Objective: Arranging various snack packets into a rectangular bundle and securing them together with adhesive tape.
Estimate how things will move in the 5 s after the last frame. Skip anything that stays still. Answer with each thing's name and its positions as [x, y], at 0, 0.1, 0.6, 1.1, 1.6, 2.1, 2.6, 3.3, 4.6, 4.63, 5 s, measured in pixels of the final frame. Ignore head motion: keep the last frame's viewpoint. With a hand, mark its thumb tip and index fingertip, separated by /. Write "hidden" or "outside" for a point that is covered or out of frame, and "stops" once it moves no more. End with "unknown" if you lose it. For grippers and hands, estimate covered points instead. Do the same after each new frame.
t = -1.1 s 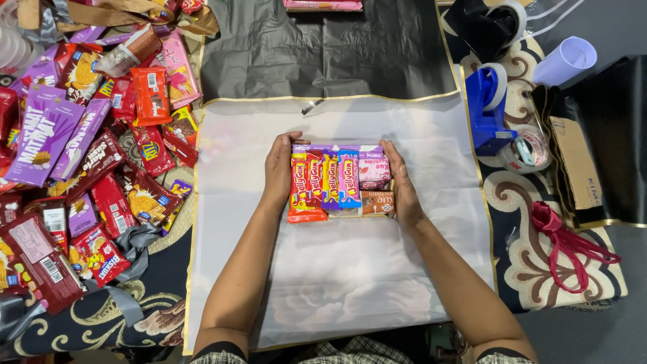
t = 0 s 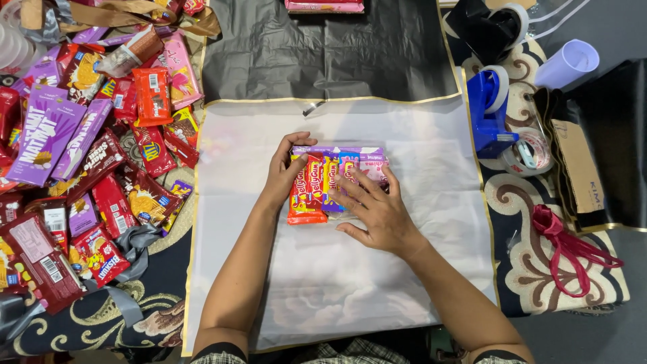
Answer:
strip of clear adhesive tape: hidden hidden hidden hidden hidden hidden hidden [508, 152] [500, 181] [500, 181] [496, 201]
left hand: [306, 156]/[308, 134] [307, 157]/[309, 135] [302, 150]/[310, 137] [300, 157]/[309, 136] [300, 155]/[310, 138] [311, 156]/[309, 137] [315, 157]/[316, 135] [488, 171]/[502, 162] [497, 148]/[494, 153] [496, 152]/[493, 155] [484, 167]/[488, 174]
right hand: [335, 226]/[326, 193] [333, 227]/[322, 195] [329, 226]/[321, 199] [316, 231]/[303, 202] [315, 237]/[304, 206] [322, 226]/[322, 192] [346, 214]/[348, 187] [519, 137]/[515, 141] [506, 205]/[500, 215] [506, 206]/[500, 216] [505, 230]/[497, 231]

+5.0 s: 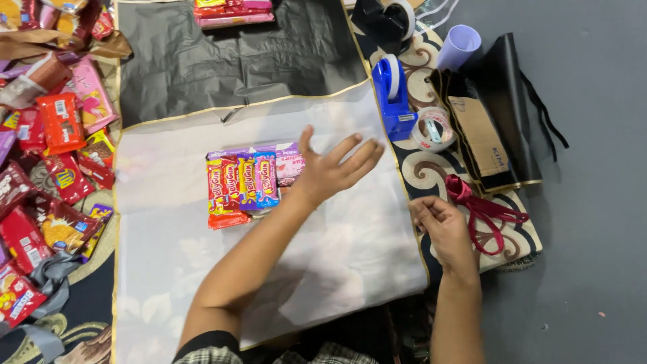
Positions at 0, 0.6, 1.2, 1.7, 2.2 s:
strip of clear adhesive tape: [396, 176] [240, 169] [236, 171] [236, 174] [239, 176]
left hand: [371, 145]/[376, 151] [191, 185]/[207, 174] [192, 187]/[205, 176] [195, 190]/[209, 179] [201, 187]/[209, 182]
right hand: [415, 203]/[410, 205] [278, 172]/[289, 161] [274, 172]/[283, 165] [271, 176]/[281, 170] [278, 175]/[287, 170]

